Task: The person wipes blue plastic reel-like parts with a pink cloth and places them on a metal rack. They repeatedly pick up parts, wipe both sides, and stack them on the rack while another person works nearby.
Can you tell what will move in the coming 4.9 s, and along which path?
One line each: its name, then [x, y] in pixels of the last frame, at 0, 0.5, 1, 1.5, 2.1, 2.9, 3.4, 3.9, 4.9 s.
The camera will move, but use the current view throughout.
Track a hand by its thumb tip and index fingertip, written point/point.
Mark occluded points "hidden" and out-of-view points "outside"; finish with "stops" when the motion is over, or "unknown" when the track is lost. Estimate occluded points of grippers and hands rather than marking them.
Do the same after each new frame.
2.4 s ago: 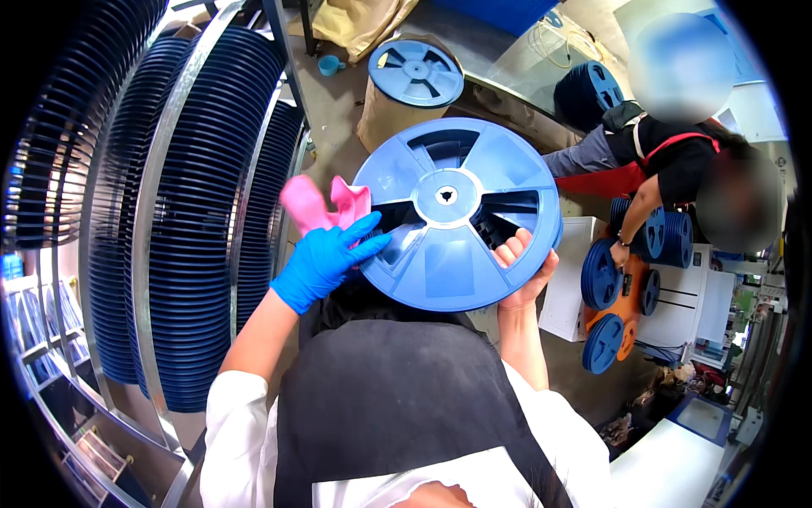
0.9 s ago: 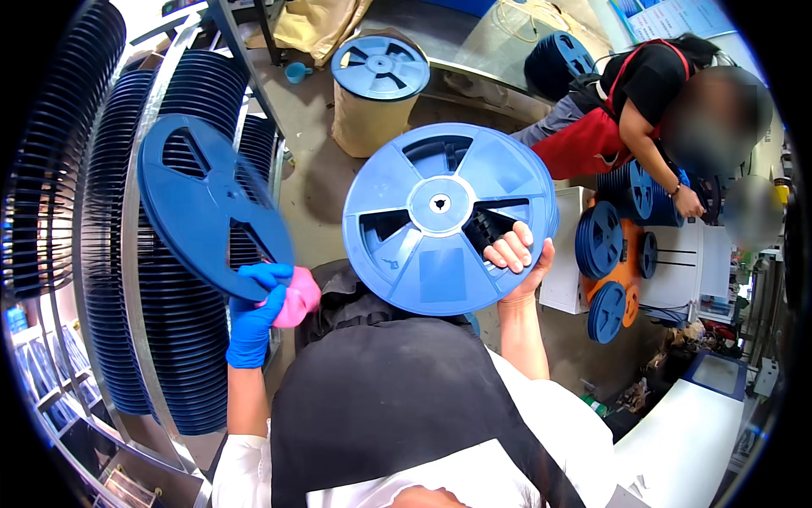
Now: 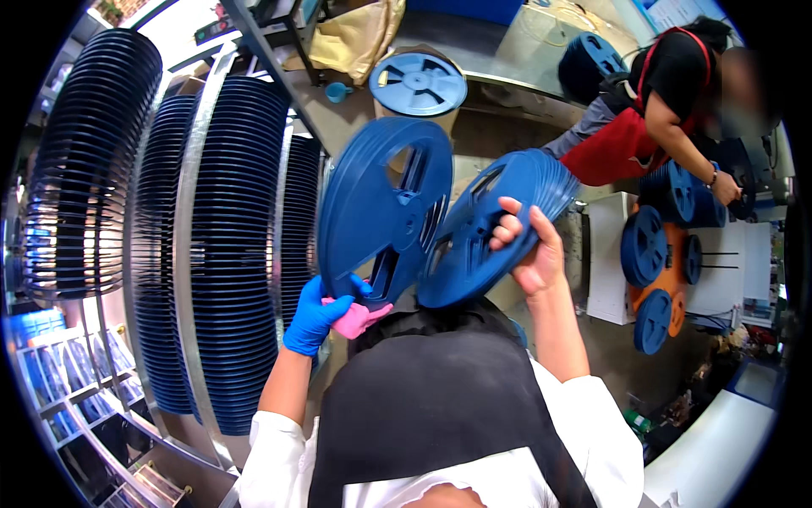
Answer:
pink cloth: [358, 319] [309, 330] [343, 287] [371, 296] [386, 262] [333, 284] [259, 348] [256, 481] [105, 337]
stack of blue plastic reels: [495, 229] [494, 237] [492, 232] [496, 246] [519, 256] [502, 227] [480, 211] [441, 216] [401, 224]
small bunch of blue plastic reels: [386, 213] [322, 224] [369, 202] [386, 199] [448, 224] [384, 209] [263, 212] [155, 396] [93, 311]
left hand: [352, 298]/[356, 281] [276, 315]/[277, 288] [378, 304]/[375, 274] [373, 283]/[374, 255] [409, 301]/[418, 293] [319, 255]/[325, 236] [211, 353]/[206, 318] outside/[173, 487] [59, 316]/[64, 307]
right hand: [539, 207]/[507, 201] [577, 245]/[563, 247] [580, 251]/[565, 257] [594, 272]/[576, 278] [579, 242]/[561, 251] [526, 209]/[508, 207] [498, 186]/[484, 189] [448, 179]/[437, 187] [411, 202]/[402, 209]

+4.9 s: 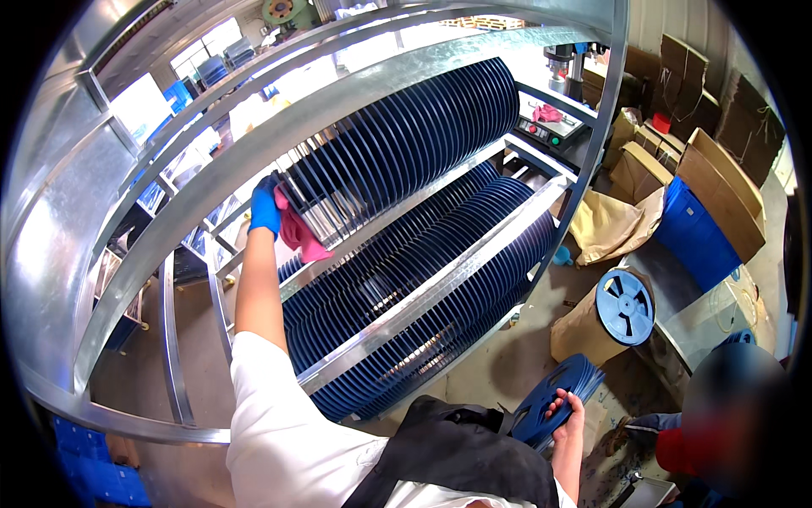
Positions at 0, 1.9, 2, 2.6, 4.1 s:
pink cloth: [298, 231] [353, 365] [357, 360] [353, 353] [353, 353]
stack of blue plastic reels: [556, 401] [572, 411] [572, 412] [607, 399] [612, 422]
small bunch of blue plastic reels: [304, 203] [312, 186] [312, 186] hidden hidden
left hand: [279, 167]/[289, 170] [350, 366]/[345, 333] [349, 363]/[342, 329] [492, 385]/[503, 363] [493, 371]/[536, 374]
right hand: [575, 394]/[565, 393] [592, 402]/[588, 406] [592, 402]/[588, 406] [653, 447]/[638, 440] [653, 472]/[638, 463]

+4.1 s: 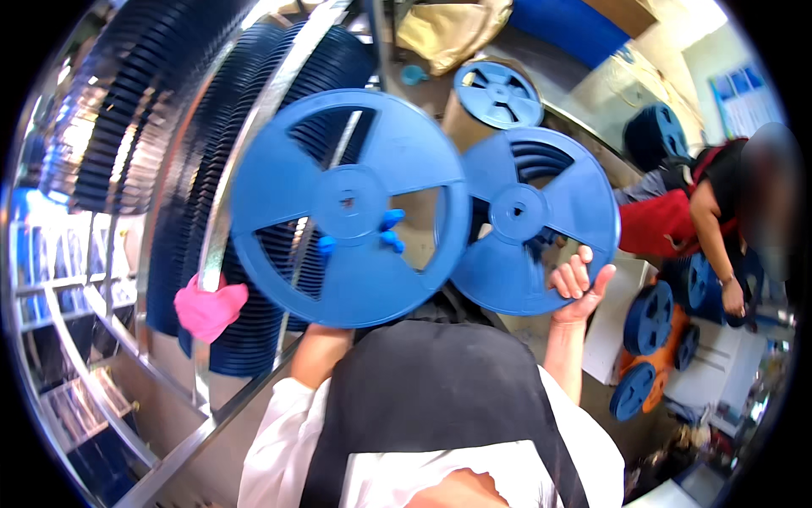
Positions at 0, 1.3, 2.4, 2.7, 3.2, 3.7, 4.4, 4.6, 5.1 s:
stack of blue plastic reels: [527, 220] [536, 240] [566, 201] [530, 173] [553, 205] [537, 244] [471, 218] [468, 213] [469, 202]
small bunch of blue plastic reels: [348, 206] [395, 192] [388, 169] [431, 181] [382, 184] [345, 198] [179, 379] [137, 400] [70, 245]
left hand: [330, 236]/[390, 208] [395, 229]/[439, 207] [426, 220]/[405, 177] [490, 225]/[466, 168] [413, 232]/[442, 198] [337, 265]/[371, 231] [212, 376]/[210, 346] [165, 373]/[163, 351] [89, 219]/[97, 210]
right hand: [615, 264]/[589, 258] [567, 228]/[555, 227] [636, 285]/[616, 247] [527, 289]/[520, 236] [589, 241]/[561, 216] [566, 223]/[550, 223] [484, 192]/[471, 198] stops

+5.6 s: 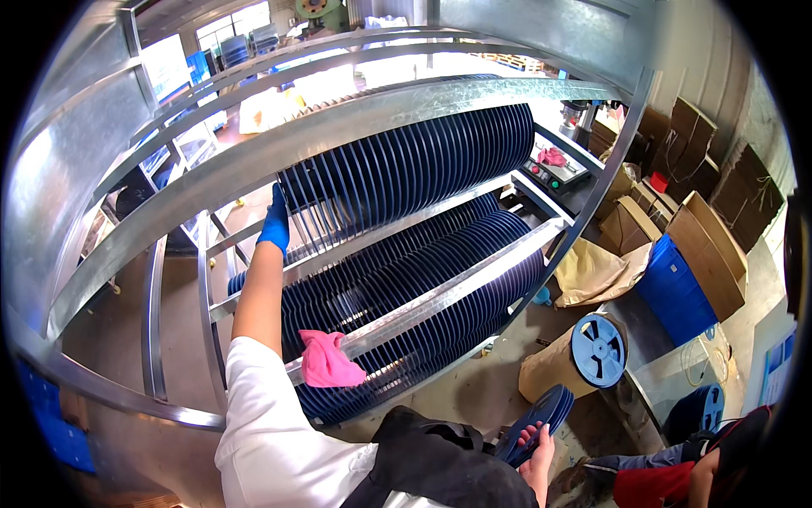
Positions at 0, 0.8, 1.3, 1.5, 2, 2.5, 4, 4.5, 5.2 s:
stack of blue plastic reels: [535, 425] [600, 438] [607, 434] [605, 434] [601, 432] [599, 462] [579, 406] [545, 392] [363, 378]
small bunch of blue plastic reels: [296, 203] [368, 240] [368, 240] [368, 240] [368, 240] [368, 240] hidden hidden hidden
blue plastic reel: hidden hidden hidden hidden [594, 423] [545, 384] [579, 406] [545, 392] [363, 378]
left hand: [273, 183]/[289, 183] [268, 176]/[252, 174] [553, 391]/[572, 359] [549, 408]/[563, 378] [552, 425]/[555, 393] [531, 401]/[556, 399] [552, 420]/[563, 424] [516, 400]/[553, 406] [378, 387]/[402, 374]
right hand: [550, 424]/[540, 423] [618, 489]/[613, 471] [621, 496]/[621, 480] [622, 494]/[621, 476] [624, 482]/[615, 458] [620, 494]/[606, 482] [528, 473]/[563, 440] [600, 466]/[610, 455] [543, 426]/[541, 418]

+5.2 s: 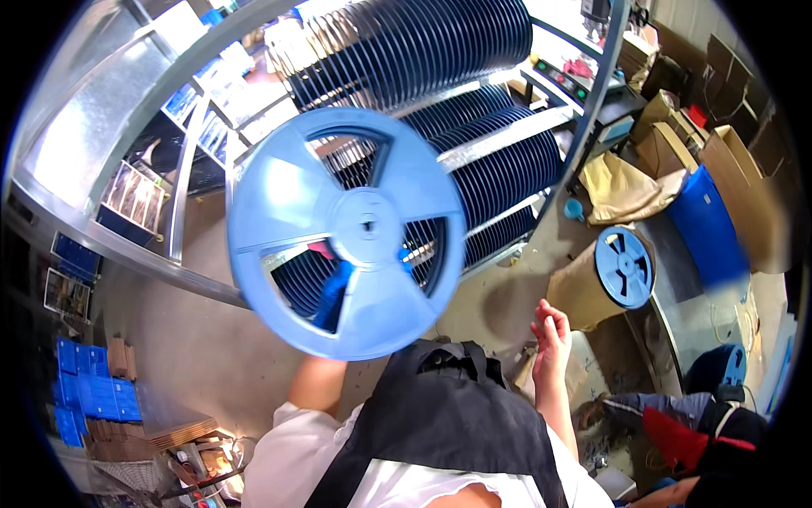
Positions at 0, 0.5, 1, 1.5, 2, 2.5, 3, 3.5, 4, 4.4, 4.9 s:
pink cloth: [320, 249] [320, 249] [320, 249] [320, 249] [320, 249] [320, 249] [425, 328] [506, 331] [560, 375] stops
stack of blue plastic reels: [349, 231] [281, 114] [300, 114] [279, 97] hidden hidden hidden hidden hidden hidden hidden
blue plastic reel: [349, 231] [275, 117] [294, 116] [273, 98] hidden hidden hidden hidden hidden hidden hidden
blue plastic reel: hidden hidden hidden hidden hidden [458, 462] [458, 462] [458, 462] [440, 465] [459, 473] [532, 394]
blue plastic reel: hidden hidden hidden hidden hidden hidden hidden [451, 460] [436, 461] [459, 467] [531, 400]
left hand: [362, 239]/[389, 231] [280, 127]/[279, 122] [287, 103]/[300, 99] [268, 106]/[279, 104] [305, 217]/[294, 195] [415, 344]/[410, 341] [427, 316]/[425, 320] [517, 306]/[518, 308] [538, 359]/[540, 345] [495, 334]/[497, 326] [511, 291]/[514, 286]
right hand: [550, 318]/[548, 308] [534, 306]/[533, 301] [520, 299]/[520, 293] [430, 277]/[434, 265] [463, 357]/[469, 359] [437, 405]/[458, 399] [440, 397]/[456, 393] [431, 426]/[443, 441] [422, 423]/[431, 438] [442, 453]/[447, 463] [532, 473]/[530, 452]

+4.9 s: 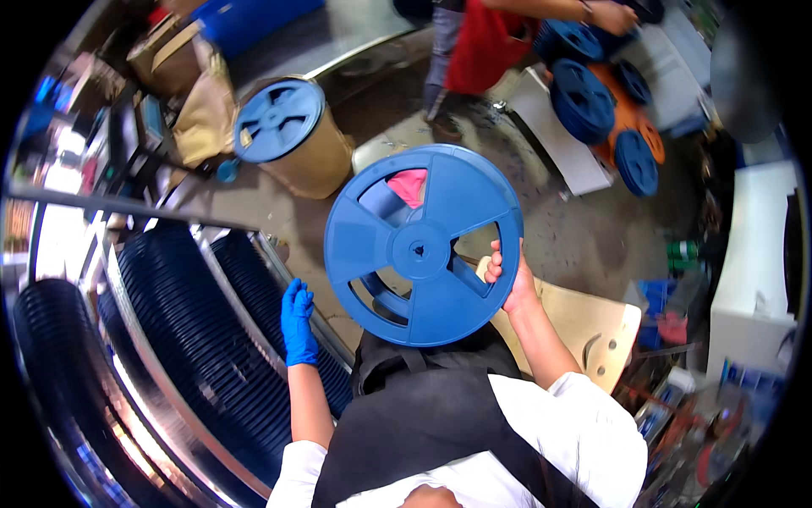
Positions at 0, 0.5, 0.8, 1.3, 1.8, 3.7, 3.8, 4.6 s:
blue plastic reel: [421, 246] [329, 249] [276, 318] [269, 372] [235, 438] outside outside outside
blue plastic reel: [429, 244] [356, 217] [329, 216] [368, 169] [331, 189] outside outside outside
left hand: [302, 292]/[298, 281] [331, 293]/[282, 291] [313, 323]/[297, 283] [298, 395]/[279, 337] [269, 449]/[240, 387] outside outside outside
right hand: [522, 237]/[495, 244] [420, 192]/[392, 212] [387, 234]/[363, 227] [465, 114]/[422, 132] [447, 132]/[405, 146] [308, 341]/[297, 342] [308, 344]/[298, 344] [309, 337]/[301, 334]

